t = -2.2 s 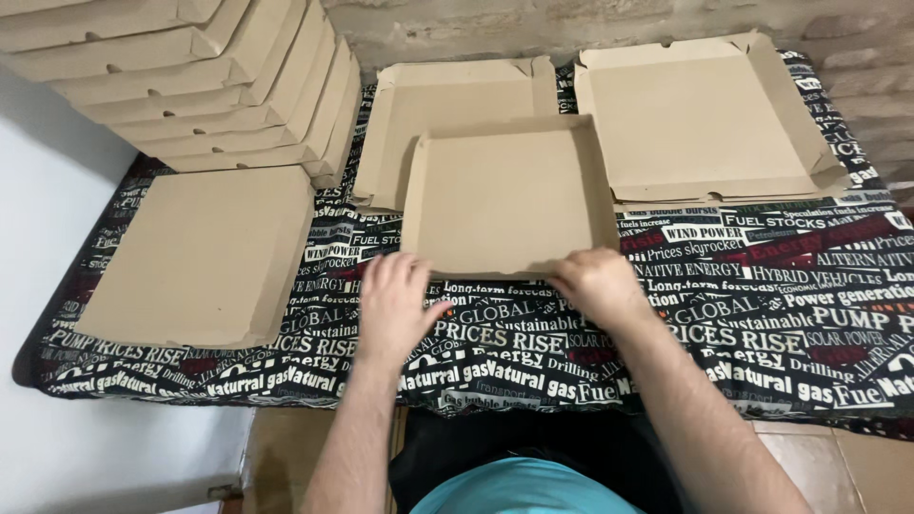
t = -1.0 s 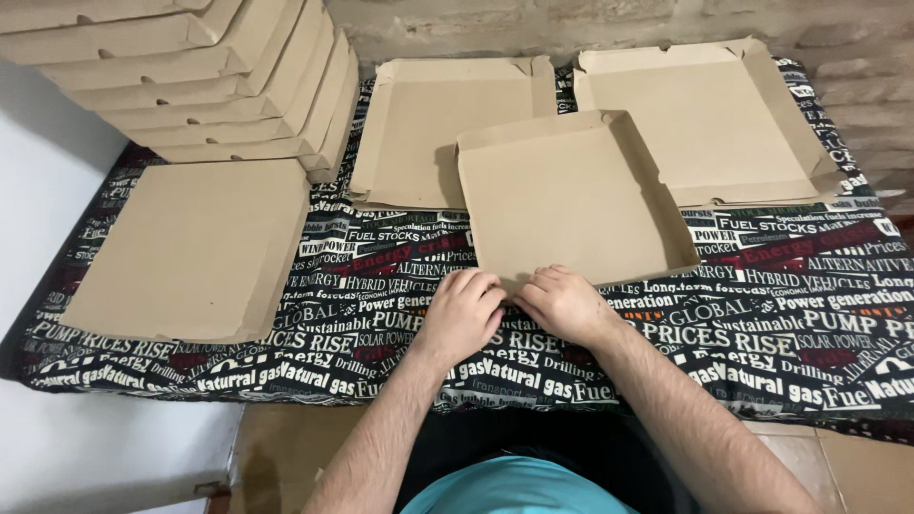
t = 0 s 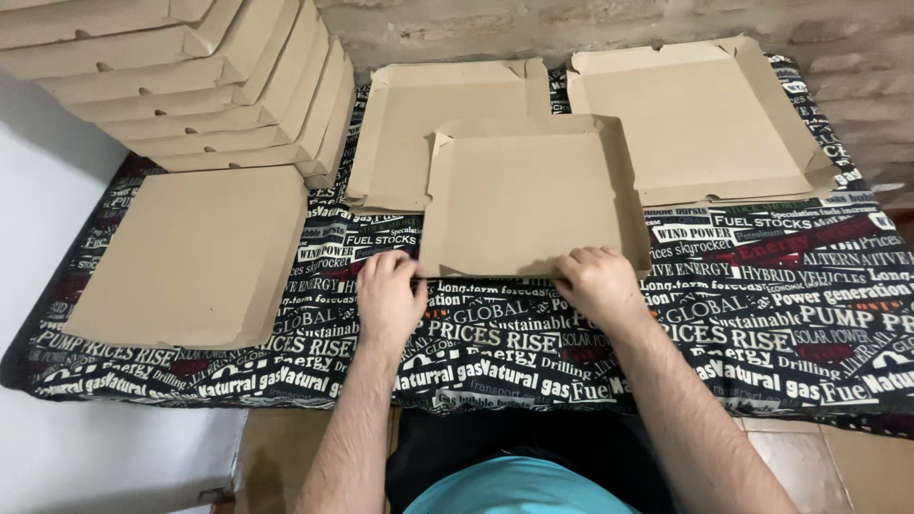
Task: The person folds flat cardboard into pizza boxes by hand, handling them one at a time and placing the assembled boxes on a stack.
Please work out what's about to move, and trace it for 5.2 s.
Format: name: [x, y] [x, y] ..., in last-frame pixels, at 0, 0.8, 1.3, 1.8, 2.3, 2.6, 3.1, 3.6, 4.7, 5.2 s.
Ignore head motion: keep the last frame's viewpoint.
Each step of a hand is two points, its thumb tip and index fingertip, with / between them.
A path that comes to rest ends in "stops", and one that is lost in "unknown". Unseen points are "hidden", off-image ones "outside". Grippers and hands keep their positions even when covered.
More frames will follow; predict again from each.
brown cardboard pizza box lid: [528, 200] [483, 202] [515, 198] [518, 200] [516, 203] [508, 200] [485, 210] [472, 216] [558, 213] [559, 215]
left hand: [423, 284]/[419, 272] [429, 268]/[432, 261] [494, 311]/[492, 306] [490, 323]/[486, 320] [453, 321]/[454, 315] [441, 303]/[413, 282] [482, 293]/[491, 287] [496, 330]/[478, 275] [489, 308]/[487, 304] [482, 314]/[482, 309]
right hand: [555, 285]/[561, 272] [529, 290]/[535, 275] [499, 314]/[496, 285] [503, 309]/[517, 310] [542, 290]/[543, 279] [552, 271]/[551, 266] [544, 302]/[559, 259] [520, 295]/[531, 289] [509, 304]/[519, 304] [503, 306]/[510, 303]

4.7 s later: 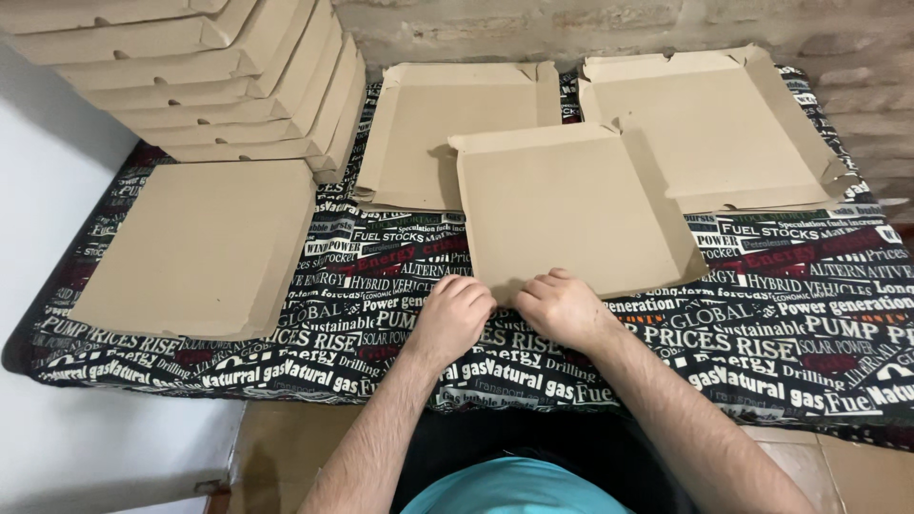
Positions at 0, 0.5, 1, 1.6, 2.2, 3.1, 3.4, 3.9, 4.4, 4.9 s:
brown cardboard pizza box lid: [568, 214] [569, 216] [571, 217] [570, 215] [594, 210] [708, 132] [698, 132] [697, 130] [686, 132] [686, 132]
left hand: [495, 307]/[493, 303] [488, 313]/[488, 307] [466, 320]/[468, 314] [489, 312]/[484, 309] [504, 284]/[494, 267] [480, 288]/[474, 270] [480, 289]/[475, 273] [479, 293]/[477, 281] [461, 286]/[457, 283] [257, 322]/[246, 292]
right hand: [515, 304]/[525, 304] [509, 306]/[516, 302] [537, 288]/[536, 285] [629, 301]/[626, 293] [619, 245]/[602, 229] [724, 210]/[715, 169] [725, 204]/[694, 174] [734, 237]/[692, 158] [572, 322]/[561, 289] [484, 375]/[462, 350]

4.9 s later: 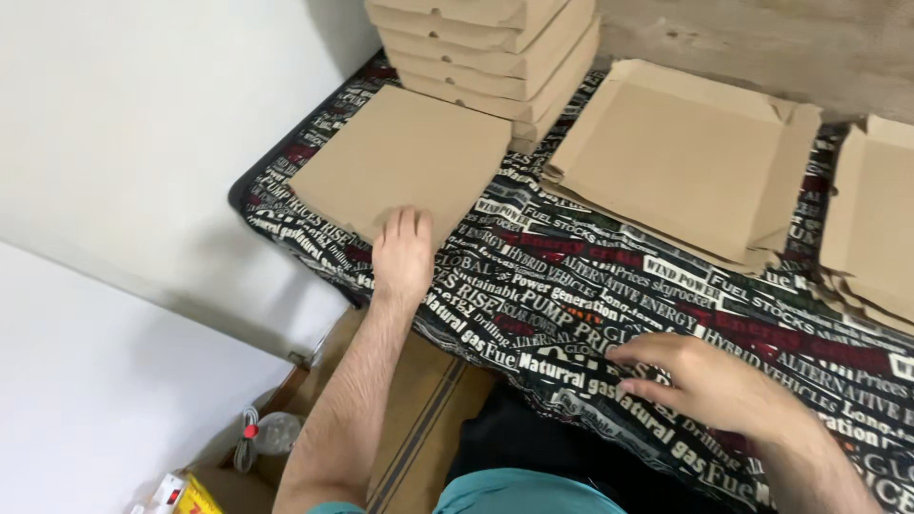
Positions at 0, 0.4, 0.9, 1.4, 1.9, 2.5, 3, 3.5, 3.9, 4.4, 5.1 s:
brown cardboard pizza box lid: [400, 164] [402, 166] [480, 216] [707, 316] [733, 343] [767, 343] outside outside outside stops
brown cardboard pizza box base: hidden hidden hidden hidden hidden hidden [727, 355] [703, 353] [705, 316] [684, 251] [685, 236]
left hand: [419, 245]/[424, 216] [424, 241]/[419, 219] [545, 351]/[549, 335] outside/[763, 454] [605, 307]/[589, 261] [609, 278]/[602, 258] [649, 309]/[650, 266] [580, 312]/[584, 301] [580, 269]/[587, 248] [516, 154]/[556, 164] [617, 342]/[609, 340]
right hand: [621, 392]/[603, 357] [594, 395]/[577, 371] [627, 347]/[622, 306] [817, 368]/[848, 340] [839, 400]/[881, 378] [903, 392]/[903, 362] outside outside outside [775, 374]/[778, 377] [634, 336]/[642, 327]

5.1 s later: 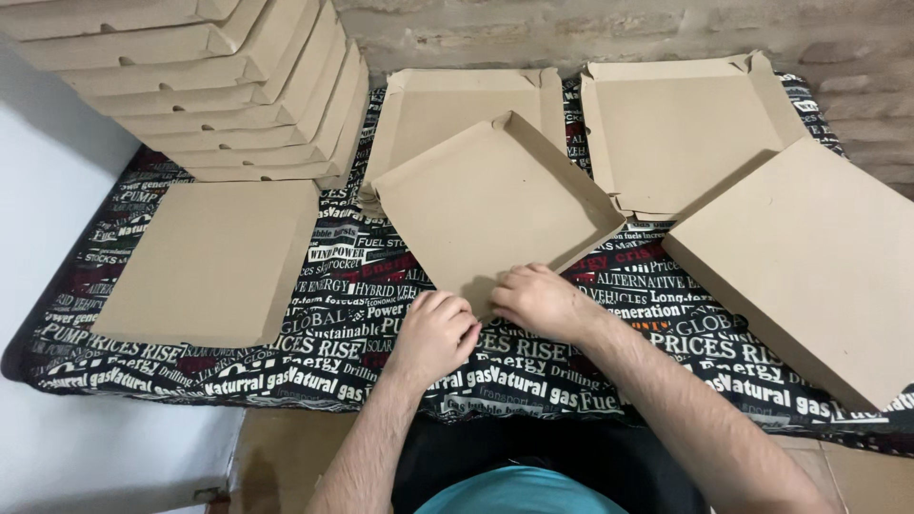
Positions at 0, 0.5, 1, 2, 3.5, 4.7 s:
left hand: [479, 325]/[473, 327] [460, 343]/[456, 341] [414, 299]/[403, 269] [487, 332]/[473, 326] [492, 306]/[504, 288] [480, 349]/[480, 344]
right hand: [492, 313]/[496, 302] [492, 308]/[497, 304] [564, 258]/[559, 255] [491, 311]/[503, 306] [514, 307]/[511, 308] [511, 325]/[519, 301]

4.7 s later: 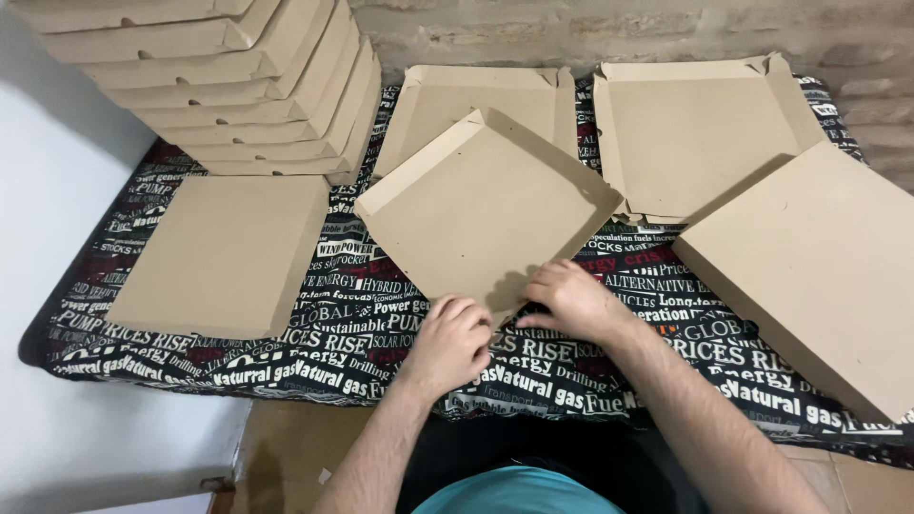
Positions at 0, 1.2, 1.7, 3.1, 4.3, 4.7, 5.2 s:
brown cardboard pizza box base: [487, 211] [491, 204] [467, 121] [440, 117] [462, 145] [507, 145] [507, 145]
left hand: [485, 347]/[485, 342] [385, 242]/[394, 242] [341, 129]/[340, 145] [398, 223]/[383, 222] [425, 219]/[394, 199] [431, 218]/[396, 196] [562, 249]/[536, 223]
right hand: [517, 324]/[526, 301] [582, 199]/[570, 193] [552, 85]/[555, 84] [483, 226]/[480, 200] [525, 233]/[560, 192] [550, 290]/[570, 250] [818, 317]/[838, 310]

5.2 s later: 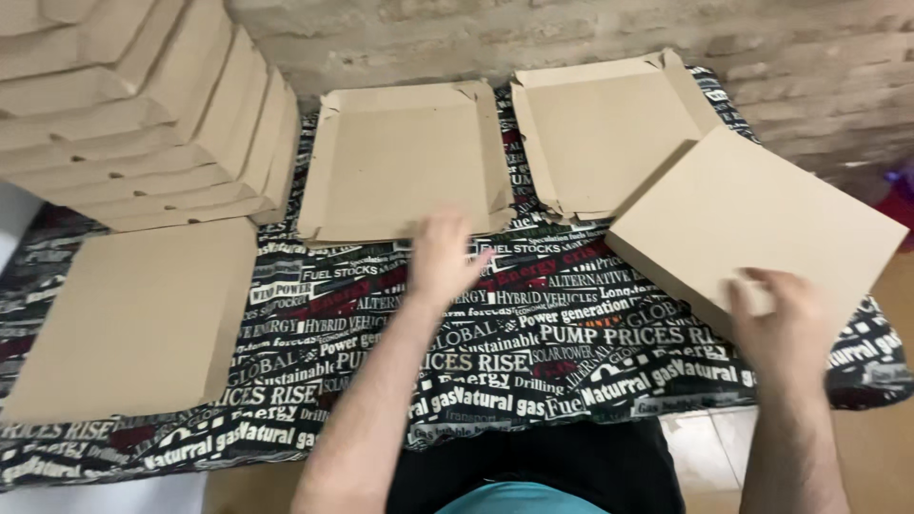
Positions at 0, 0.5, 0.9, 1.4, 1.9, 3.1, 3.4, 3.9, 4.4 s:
brown cardboard pizza box lid: [764, 236] [765, 245] [792, 197] [603, 279] [506, 287] [480, 234] [498, 220] [495, 223] [492, 213]
left hand: [499, 251]/[471, 230] [650, 256]/[625, 240] [616, 221]/[596, 215] [405, 172]/[479, 142] [416, 233]/[396, 207] [454, 337]/[455, 325] [459, 329]/[445, 296] [453, 324]/[447, 323] [422, 324]/[420, 319]
right hand: [730, 279]/[745, 271] [789, 336]/[814, 330] [790, 321]/[891, 303] [739, 285]/[749, 261] [626, 282]/[591, 263] [582, 291]/[582, 293] [531, 290]/[524, 290] [471, 314]/[478, 311] [543, 294]/[537, 281]

